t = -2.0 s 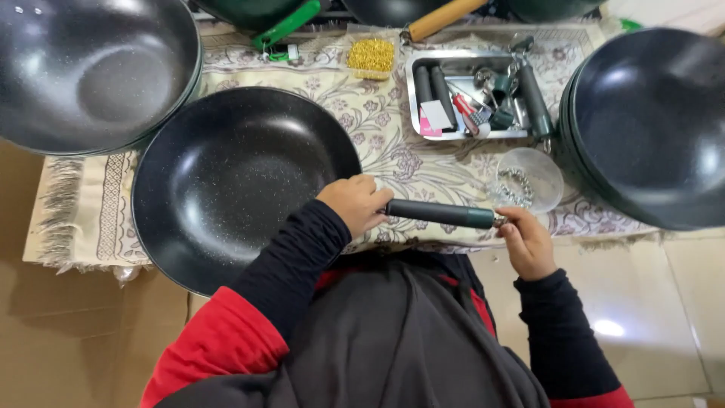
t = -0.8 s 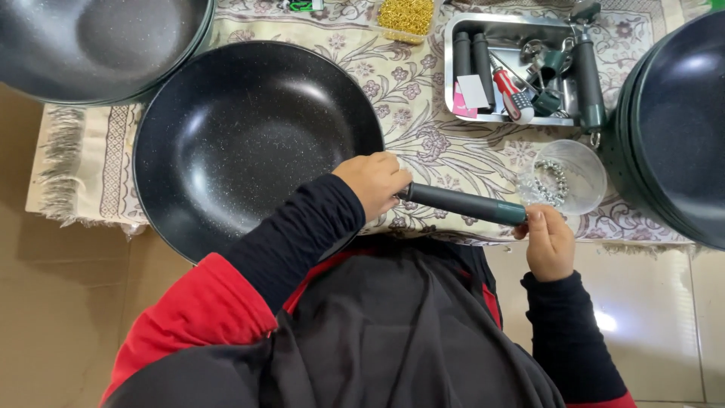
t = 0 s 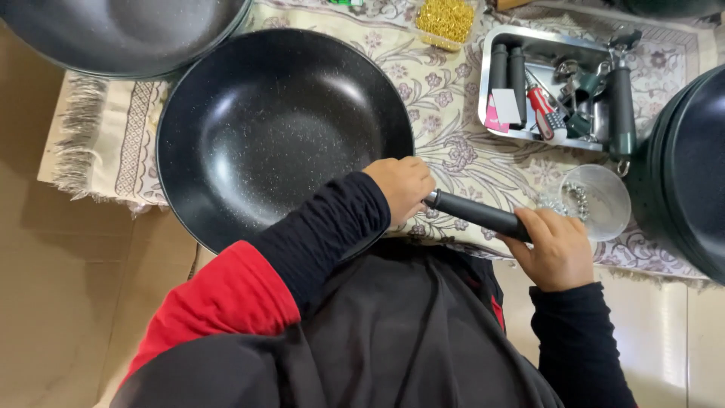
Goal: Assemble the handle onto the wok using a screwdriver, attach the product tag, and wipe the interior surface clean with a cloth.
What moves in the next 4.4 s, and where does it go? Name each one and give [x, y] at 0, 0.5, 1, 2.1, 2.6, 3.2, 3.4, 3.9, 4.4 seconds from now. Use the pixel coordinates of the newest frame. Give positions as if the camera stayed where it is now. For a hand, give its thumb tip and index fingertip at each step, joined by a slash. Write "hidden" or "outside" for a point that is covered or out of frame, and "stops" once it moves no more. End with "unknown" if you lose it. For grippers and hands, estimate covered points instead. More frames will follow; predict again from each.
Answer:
black and green wok handle with hanging ring: [485, 215] [491, 219] [488, 214] [481, 236] [483, 233] [484, 230] [484, 229] [488, 227] [489, 225]
right hand: [499, 234]/[518, 212] [519, 243]/[542, 215] [563, 228]/[544, 231] [535, 264]/[539, 258] [540, 259]/[537, 257] [543, 250]/[536, 271] [542, 253]/[541, 243] [549, 254]/[561, 240] [551, 252]/[562, 237]

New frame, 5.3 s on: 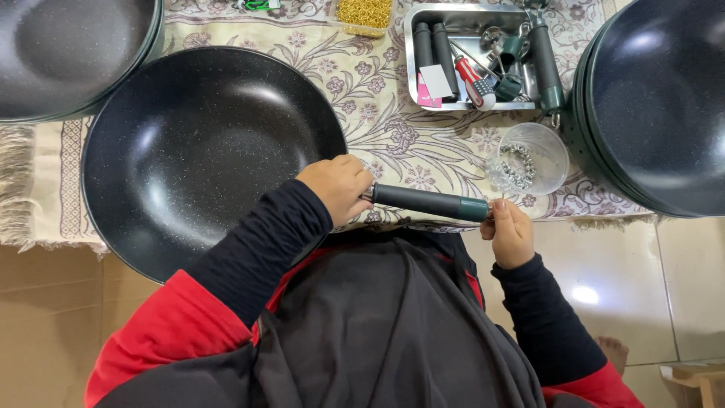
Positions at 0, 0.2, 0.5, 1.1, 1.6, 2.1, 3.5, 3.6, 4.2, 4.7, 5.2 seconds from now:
black speckled wok: [213, 164] [214, 165] [217, 165] [223, 163] [222, 166] [219, 165] [222, 177] stops
left hand: [368, 207]/[363, 183] [368, 207]/[362, 184] [369, 207]/[363, 183] [367, 208]/[363, 185] [367, 209]/[358, 190] [367, 207]/[362, 183] [406, 191]/[412, 163] [408, 166]/[413, 140] [379, 105]/[378, 81] [378, 101]/[373, 85] [375, 78]/[377, 70]
right hand: [502, 201]/[487, 217] [500, 200]/[487, 219] [501, 199]/[499, 196] [437, 222]/[448, 195] [486, 209]/[482, 203] [482, 207]/[490, 212] [464, 181]/[455, 155] [443, 147]/[437, 128] [377, 26]/[378, 16] [374, 13]/[376, 12] outside

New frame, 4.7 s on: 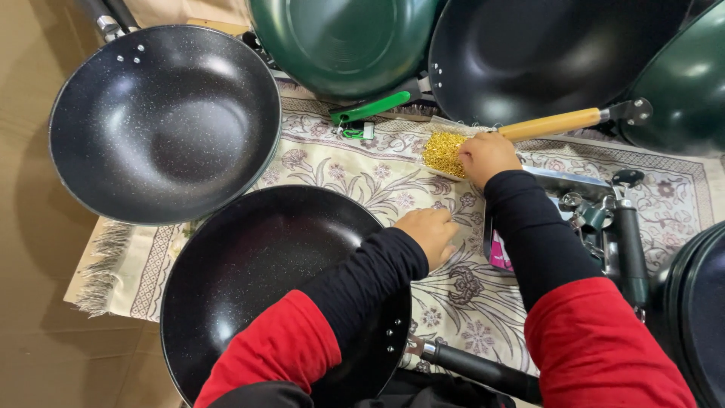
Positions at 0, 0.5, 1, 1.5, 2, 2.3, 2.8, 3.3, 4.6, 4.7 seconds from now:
left hand: [453, 250]/[451, 232] [457, 237]/[460, 226] [490, 282]/[495, 243] outside outside outside outside outside outside outside
right hand: [460, 153]/[462, 152] [493, 148]/[494, 143] [519, 270]/[514, 264] outside outside outside outside outside outside outside

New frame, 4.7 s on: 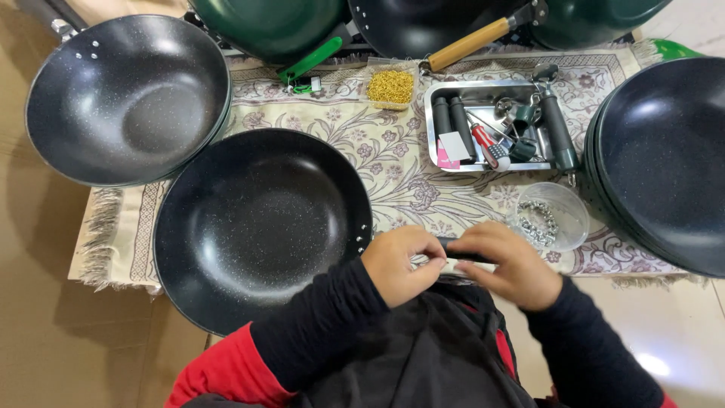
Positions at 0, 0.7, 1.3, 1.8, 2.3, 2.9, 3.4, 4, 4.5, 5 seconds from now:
short gold bead chain: [442, 267] [405, 236] hidden hidden hidden hidden hidden hidden hidden hidden
pink and white product tag: [453, 146] [450, 146] [459, 169] [458, 277] [466, 307] [436, 294] [412, 295] [418, 294] [435, 297] [434, 292]
left hand: [442, 260]/[446, 255] [423, 207]/[420, 207] [420, 199]/[424, 186] [451, 276]/[449, 259] [465, 309]/[470, 300] [442, 312]/[414, 321] [419, 321]/[427, 331] [422, 340]/[432, 340] [437, 299]/[434, 301] [431, 283]/[434, 288]
right hand: [456, 261]/[451, 245] [450, 154]/[452, 131] [477, 164]/[473, 146] [476, 272]/[480, 251] [480, 288]/[487, 290] [460, 314]/[465, 312] [446, 312]/[437, 306] [439, 316]/[442, 313] [444, 302]/[446, 296] [440, 287]/[445, 290]

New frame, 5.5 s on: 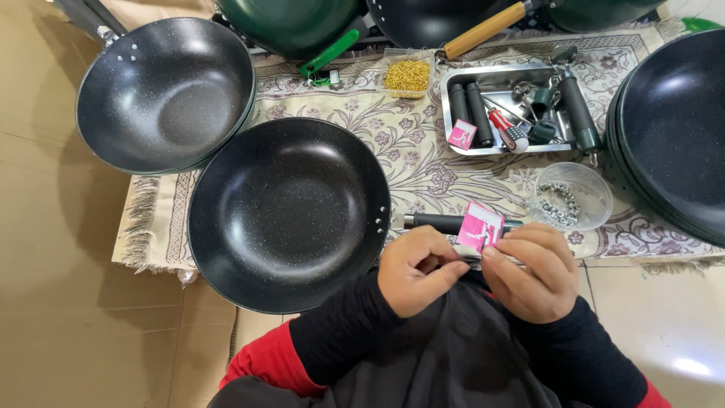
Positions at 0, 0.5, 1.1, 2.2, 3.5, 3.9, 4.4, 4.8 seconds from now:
pink and white product tag: [480, 228] [467, 226] [459, 228] [458, 223] [461, 211] [428, 196] [442, 223] [426, 220]
left hand: [465, 264]/[456, 260] [464, 253]/[459, 254] [459, 254]/[451, 258] [453, 248]/[448, 250] [446, 230]/[444, 230] [420, 219]/[418, 220] [430, 243]/[425, 244] [414, 242]/[409, 242]
right hand: [479, 253]/[484, 253] [467, 251]/[468, 252] [466, 246]/[468, 244] [477, 244]/[471, 237] [429, 262]/[432, 253] [440, 265]/[438, 258] [427, 275]/[427, 270] [418, 277]/[422, 272]

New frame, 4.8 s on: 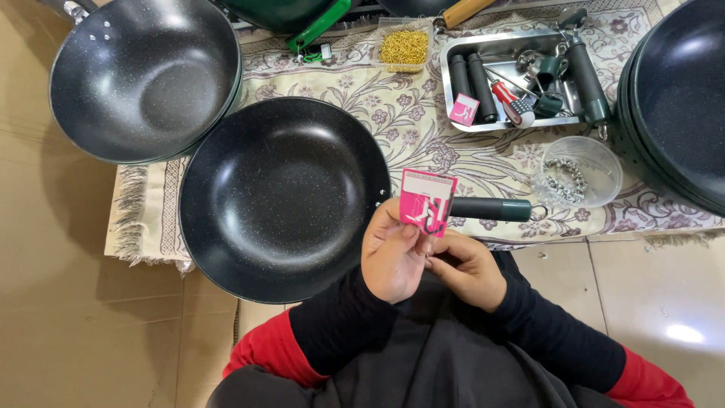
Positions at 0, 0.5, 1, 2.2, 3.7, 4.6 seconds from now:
short gold bead chain: [427, 260] [431, 245] [453, 241] hidden hidden hidden
pink and white product tag: [427, 202] [400, 187] [426, 191] [484, 218] [527, 254] [513, 252]
left hand: [414, 226]/[409, 226] [398, 215]/[391, 216] [422, 213]/[415, 214] [478, 243]/[475, 239] [510, 263]/[527, 234] [510, 267]/[516, 241]
right hand: [420, 261]/[423, 255] [450, 254]/[452, 247] [481, 246]/[489, 242] [487, 242]/[488, 238] [535, 265]/[534, 259] [520, 255]/[519, 252]

